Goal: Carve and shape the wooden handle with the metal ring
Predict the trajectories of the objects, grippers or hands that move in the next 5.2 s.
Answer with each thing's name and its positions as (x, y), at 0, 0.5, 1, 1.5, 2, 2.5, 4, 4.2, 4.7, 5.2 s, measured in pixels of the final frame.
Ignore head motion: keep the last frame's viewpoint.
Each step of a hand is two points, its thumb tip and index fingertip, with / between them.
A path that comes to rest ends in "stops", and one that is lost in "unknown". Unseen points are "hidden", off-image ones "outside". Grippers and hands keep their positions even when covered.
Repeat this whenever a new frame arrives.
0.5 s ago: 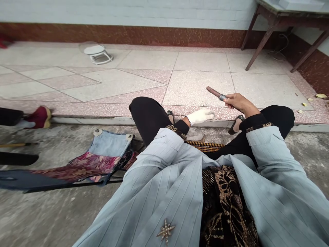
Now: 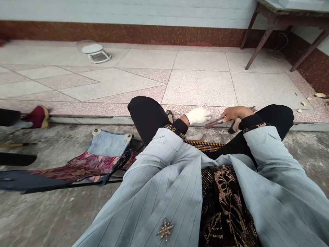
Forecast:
metal tool with ringed wooden handle: (224, 119) (224, 98) (224, 119) (222, 99) (225, 110) (220, 108) (223, 114) (221, 123) (221, 103) (222, 118)
left hand: (210, 118)/(209, 120) (212, 115)/(212, 119) (210, 116)/(208, 119) (212, 111)/(213, 116) (214, 119)/(213, 120) (215, 115)/(213, 119) (214, 122)/(211, 124) (214, 120)/(212, 121) (214, 115)/(212, 120) (213, 114)/(212, 117)
right hand: (223, 123)/(221, 123) (220, 99)/(221, 101) (223, 123)/(223, 122) (220, 100)/(220, 102) (224, 115)/(224, 114) (220, 113)/(214, 111) (222, 117)/(221, 118) (222, 126)/(219, 127) (220, 106)/(219, 106) (222, 121)/(219, 122)

